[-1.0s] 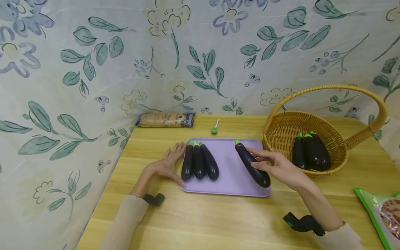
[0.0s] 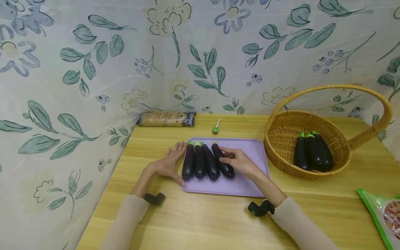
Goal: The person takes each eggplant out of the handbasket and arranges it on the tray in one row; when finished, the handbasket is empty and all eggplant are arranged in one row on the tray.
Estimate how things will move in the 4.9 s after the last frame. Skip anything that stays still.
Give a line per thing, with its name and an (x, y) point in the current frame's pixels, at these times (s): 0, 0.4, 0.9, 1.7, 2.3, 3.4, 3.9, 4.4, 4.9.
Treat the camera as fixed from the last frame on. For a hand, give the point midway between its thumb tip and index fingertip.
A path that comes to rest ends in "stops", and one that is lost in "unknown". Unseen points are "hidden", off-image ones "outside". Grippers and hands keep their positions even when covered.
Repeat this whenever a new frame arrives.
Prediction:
right hand: (222, 153) (222, 154) (224, 154) (228, 154) (253, 152) (321, 140) (317, 145) stops

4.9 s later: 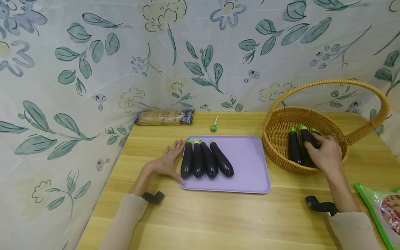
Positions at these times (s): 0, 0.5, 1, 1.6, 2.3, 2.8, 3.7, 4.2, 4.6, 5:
dark purple eggplant: (309, 145) (310, 143) (308, 139) (293, 160) (241, 158) (235, 158) stops
right hand: (315, 137) (315, 133) (313, 132) (299, 151) (244, 151) (237, 152) (236, 153) (235, 154) (236, 152) (248, 153)

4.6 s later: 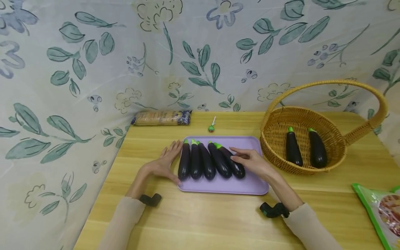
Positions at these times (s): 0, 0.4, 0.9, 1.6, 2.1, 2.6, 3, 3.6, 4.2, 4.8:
dark purple eggplant: (292, 148) (292, 148) (292, 148) (292, 148) (293, 147) (291, 149) (291, 147) (293, 144) (276, 156) (243, 155)
right hand: (234, 153) (246, 154) (284, 136) (299, 137) (298, 139) (296, 141) (294, 139) (297, 134) (276, 146) (242, 148)

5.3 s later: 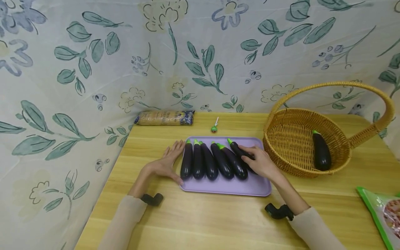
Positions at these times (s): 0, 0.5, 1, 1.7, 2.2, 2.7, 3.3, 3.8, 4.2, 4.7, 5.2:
dark purple eggplant: (243, 156) (245, 159) (246, 161) (253, 158) (257, 160) stops
dark purple eggplant: (321, 151) (321, 151) (321, 151) (321, 151) (321, 151) (321, 151) (323, 152) (322, 152) (320, 152) (317, 149) (312, 142)
right hand: (244, 151) (247, 157) (248, 158) (252, 155) (276, 143) (312, 133) (325, 138) (323, 141) (322, 140) (320, 135) (315, 130)

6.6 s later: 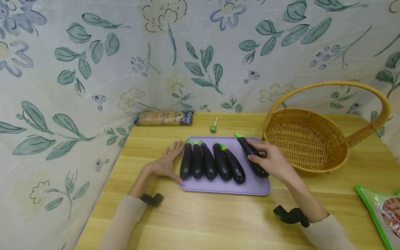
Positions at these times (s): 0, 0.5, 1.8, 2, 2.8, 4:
dark purple eggplant: (252, 156) (243, 156) (242, 158) (242, 158) (240, 159) hidden
right hand: (251, 148) (245, 151) stops

